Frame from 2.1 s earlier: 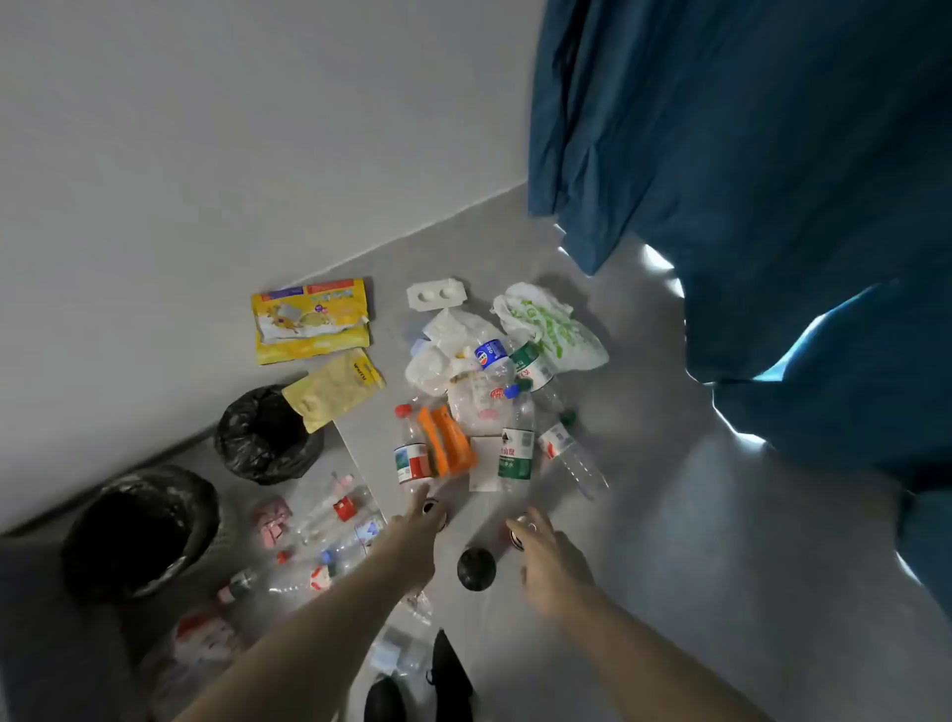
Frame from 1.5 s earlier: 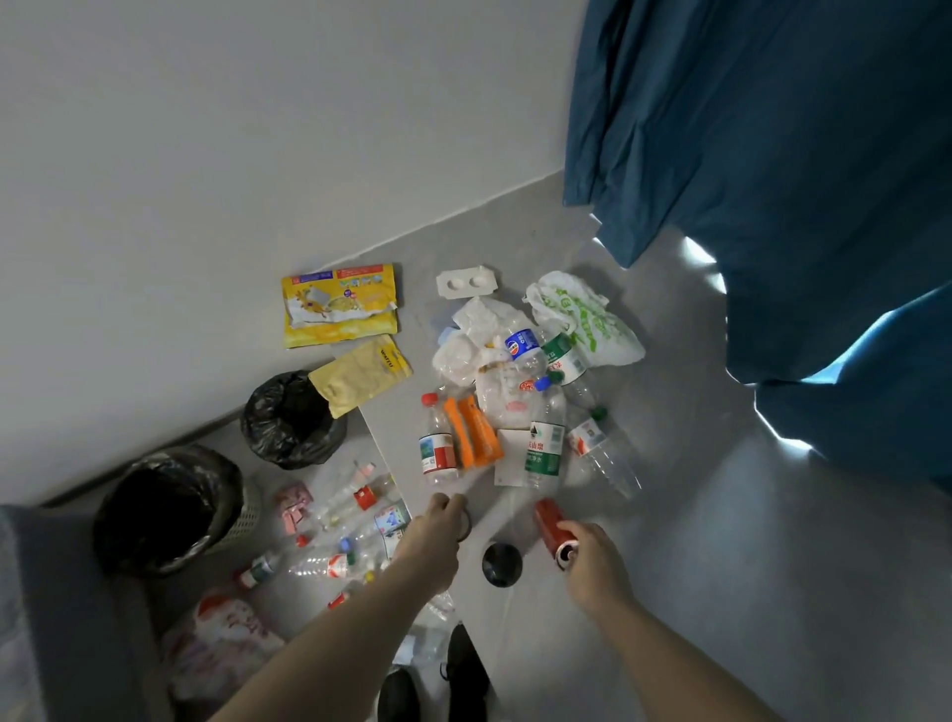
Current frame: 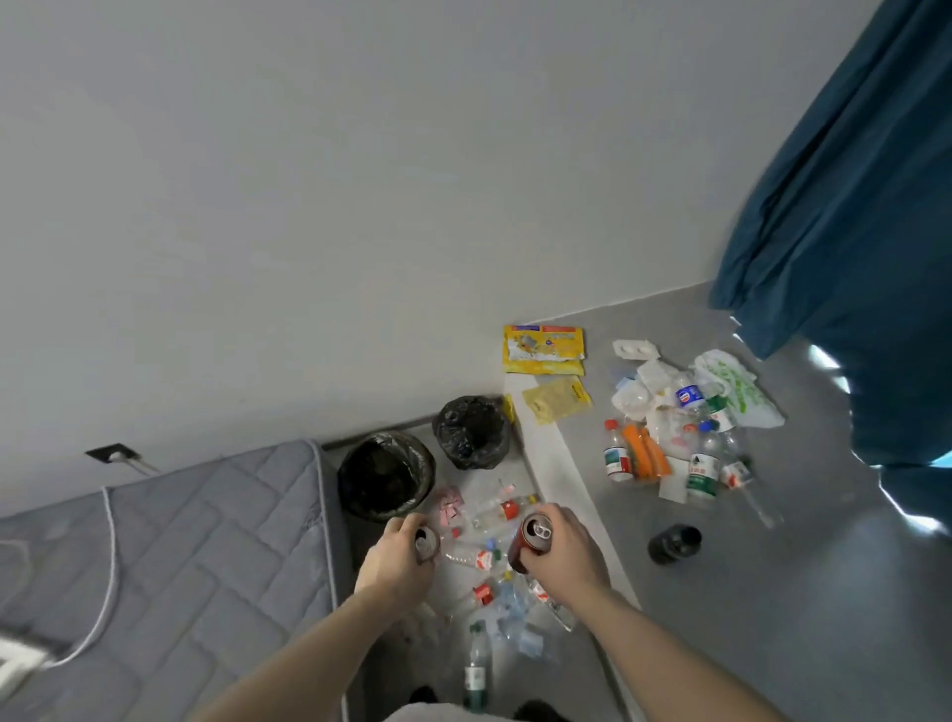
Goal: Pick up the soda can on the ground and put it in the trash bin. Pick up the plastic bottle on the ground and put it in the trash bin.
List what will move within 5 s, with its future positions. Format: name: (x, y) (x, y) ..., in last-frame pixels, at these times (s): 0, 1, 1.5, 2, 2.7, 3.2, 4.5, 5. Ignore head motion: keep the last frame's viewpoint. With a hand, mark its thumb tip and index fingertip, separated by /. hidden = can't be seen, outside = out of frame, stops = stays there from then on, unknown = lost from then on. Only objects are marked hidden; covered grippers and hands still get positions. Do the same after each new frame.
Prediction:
red soda can: (425, 542) (378, 483) (383, 485) (383, 467) stops
red soda can: (531, 540) (435, 485) (413, 494) (403, 501) (385, 482) stops
green-label clear bottle: (704, 470) (704, 470) (704, 470) (704, 470) (704, 470) (704, 470) (706, 470) (681, 472)
white-cap bottle with orange and white label: (745, 487) (745, 487) (745, 487) (745, 487) (745, 487) (745, 487) (744, 492) (719, 487)
left hand: (439, 556)/(429, 521) (374, 459)/(370, 442) (372, 466)/(372, 450) (352, 476)/(358, 460) (398, 470)/(402, 456) (531, 431)/(537, 410) (745, 495)/(733, 463) (718, 507)/(717, 493)
right hand: (521, 553)/(530, 524) (415, 465)/(427, 440) (398, 475)/(407, 457) (390, 481)/(397, 465) (469, 487)/(488, 465) (593, 448)/(607, 429) (791, 518)/(807, 498) (748, 508)/(764, 497)

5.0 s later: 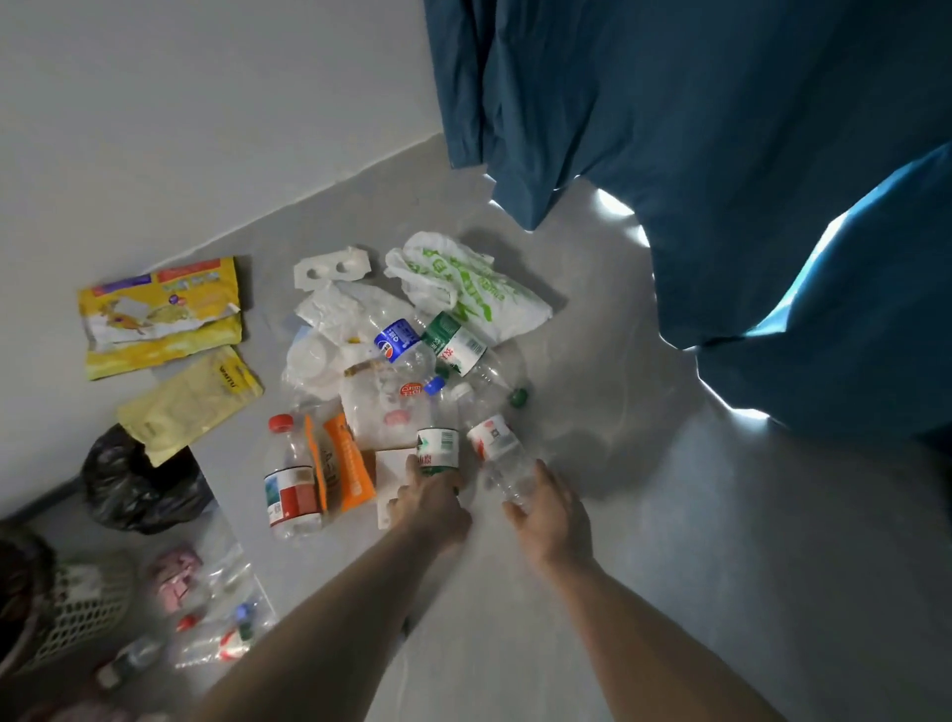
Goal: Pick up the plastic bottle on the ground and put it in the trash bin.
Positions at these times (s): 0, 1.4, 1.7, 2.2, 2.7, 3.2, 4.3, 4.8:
green-label clear bottle: (437, 447) outside outside outside outside outside outside outside
white-cap bottle with orange and white label: (498, 447) outside outside outside outside outside outside (13, 630)

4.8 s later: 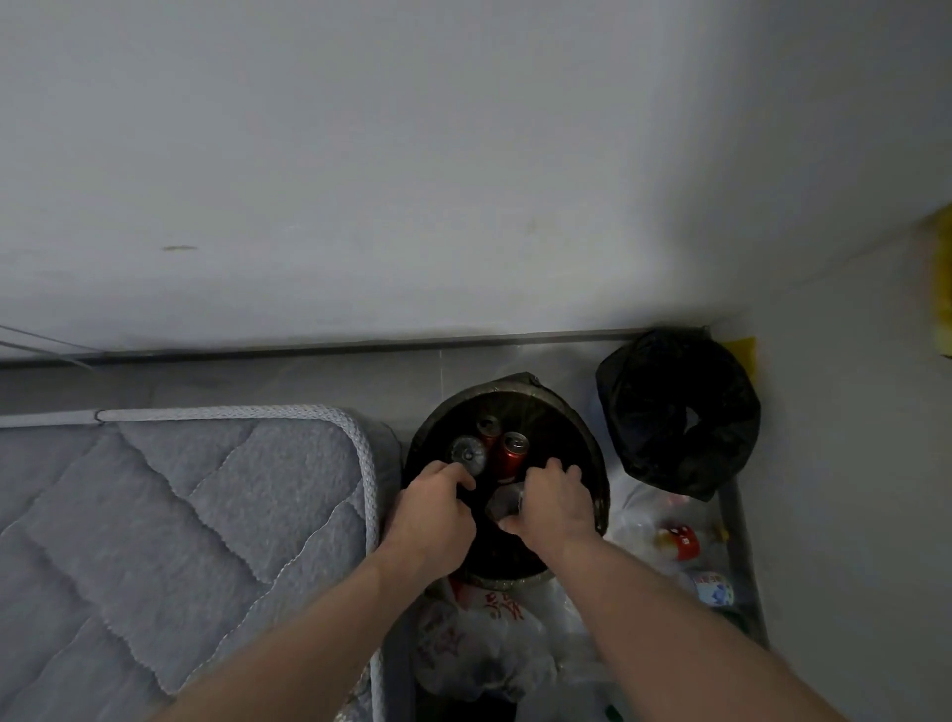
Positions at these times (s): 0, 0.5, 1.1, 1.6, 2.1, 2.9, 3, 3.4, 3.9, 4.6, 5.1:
left hand: (452, 495)/(472, 477) (461, 539)/(473, 518) outside unknown
right hand: (501, 518)/(533, 483) (613, 607)/(616, 555) outside unknown

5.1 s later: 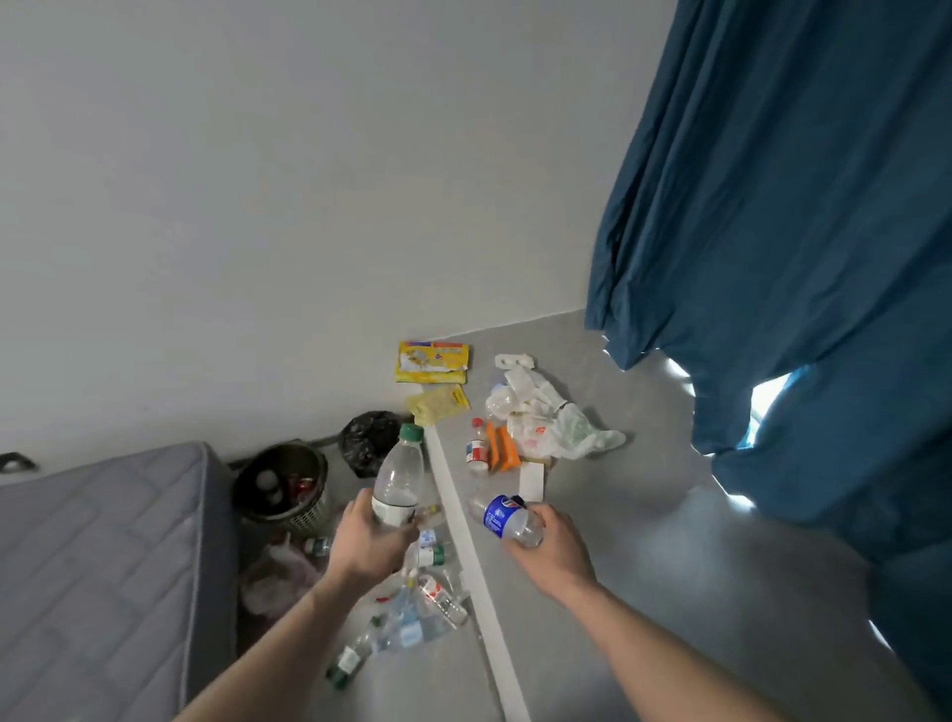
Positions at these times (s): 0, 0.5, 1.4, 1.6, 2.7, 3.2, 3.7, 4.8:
green-cap clear water bottle: (399, 479) (179, 586) (154, 502) (171, 486) (254, 484) (260, 487) stops
blue-label Pepsi bottle: (504, 518) (328, 574) (314, 486) (312, 483) (295, 479) (294, 483) (287, 488) (281, 501)
left hand: (416, 533)/(396, 517) (191, 591)/(157, 606) (165, 479)/(130, 464) (168, 463)/(136, 457) (241, 459)/(239, 452) (236, 459)/(241, 455) (223, 458)/(223, 458) (302, 532)/(314, 520)
right hand: (502, 542)/(521, 519) (306, 601)/(340, 562) (298, 487)/(316, 459) (297, 481)/(316, 454) (277, 466)/(297, 450) (277, 470)/(293, 457) (272, 473)/(280, 464) (362, 534)/(376, 516)

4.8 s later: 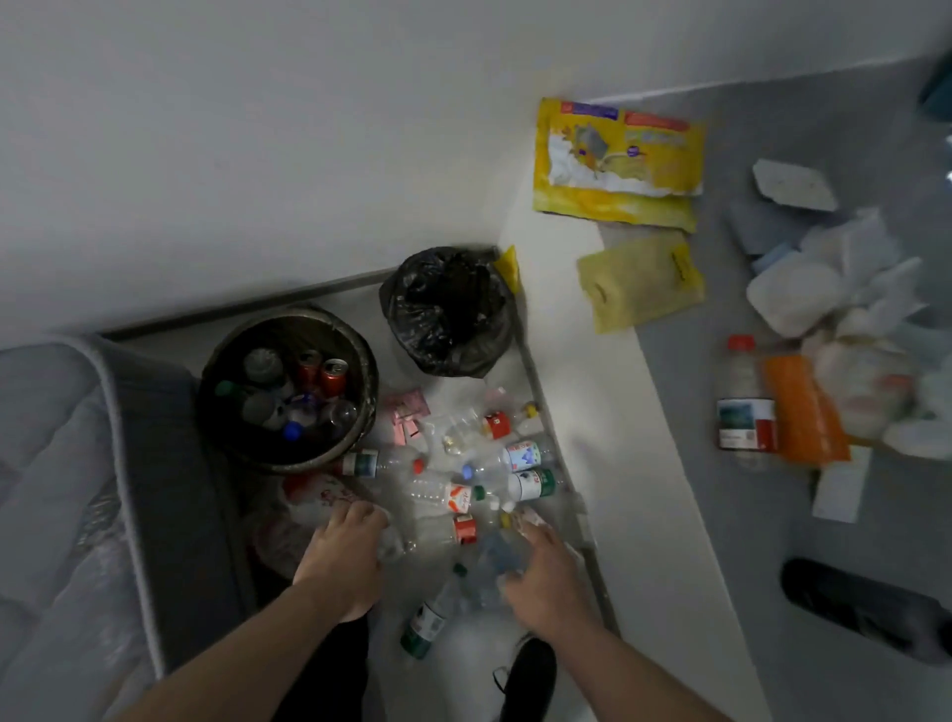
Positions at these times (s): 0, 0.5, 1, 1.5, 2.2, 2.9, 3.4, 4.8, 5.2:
red-cap water bottle: (745, 408) (745, 408) (745, 408) (745, 408) (742, 386) (695, 405) (796, 653) outside (254, 618)
black bottle: (866, 607) (866, 607) (866, 607) (866, 607) (852, 603) (824, 598) outside outside (540, 661)
left hand: (378, 557)/(390, 516) (637, 620)/(637, 555) outside/(773, 624) outside (886, 493)/(853, 447) (843, 494)/(792, 468) outside outside outside
right hand: (508, 572)/(518, 516) (771, 687)/(767, 620) outside outside outside outside outside outside outside

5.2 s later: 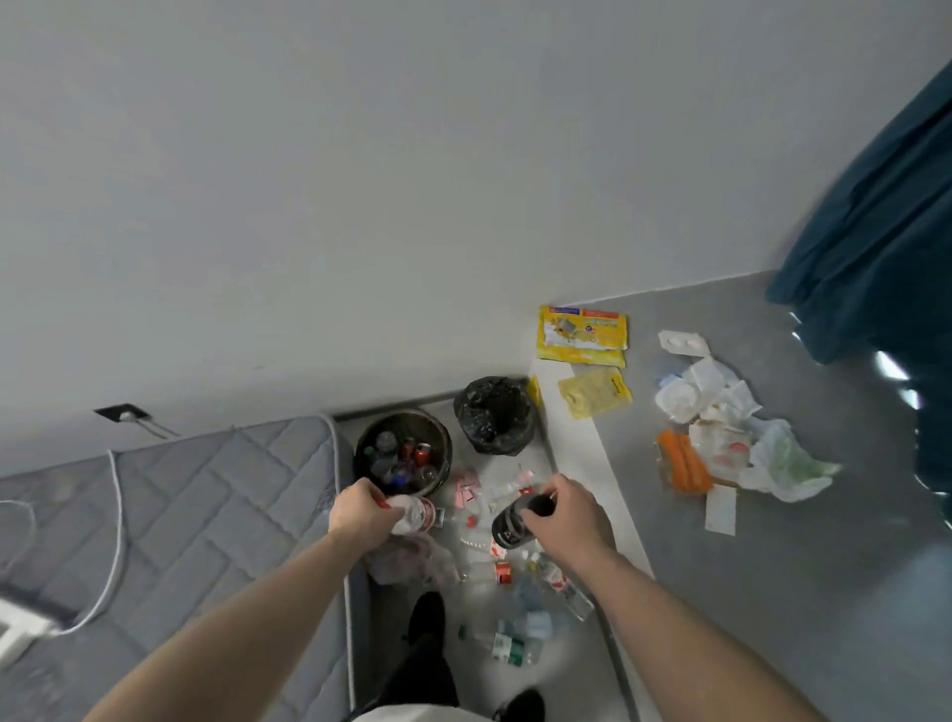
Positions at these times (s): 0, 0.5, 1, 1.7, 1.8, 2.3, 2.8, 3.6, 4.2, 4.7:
red-cap water bottle: (412, 514) (387, 495) (398, 448) (410, 458) stops
black bottle: (521, 520) (481, 491) (458, 467) (437, 465) (435, 461) (430, 455) stops
left hand: (403, 508)/(383, 504) (381, 466)/(369, 468) (395, 430)/(388, 430) (371, 463)/(371, 458) (372, 465)/(373, 460) (385, 470)/(388, 465) (425, 526)/(429, 521) (491, 628)/(493, 624) (460, 651)/(463, 638) (454, 658)/(458, 649)
right hand: (521, 510)/(542, 502) (476, 465)/(493, 464) (448, 445)/(463, 448) (427, 442)/(439, 443) (421, 438)/(433, 439) (431, 471)/(443, 465) (487, 538)/(500, 530) (561, 647)/(571, 622) (510, 637)/(516, 610) (527, 644)/(525, 631)

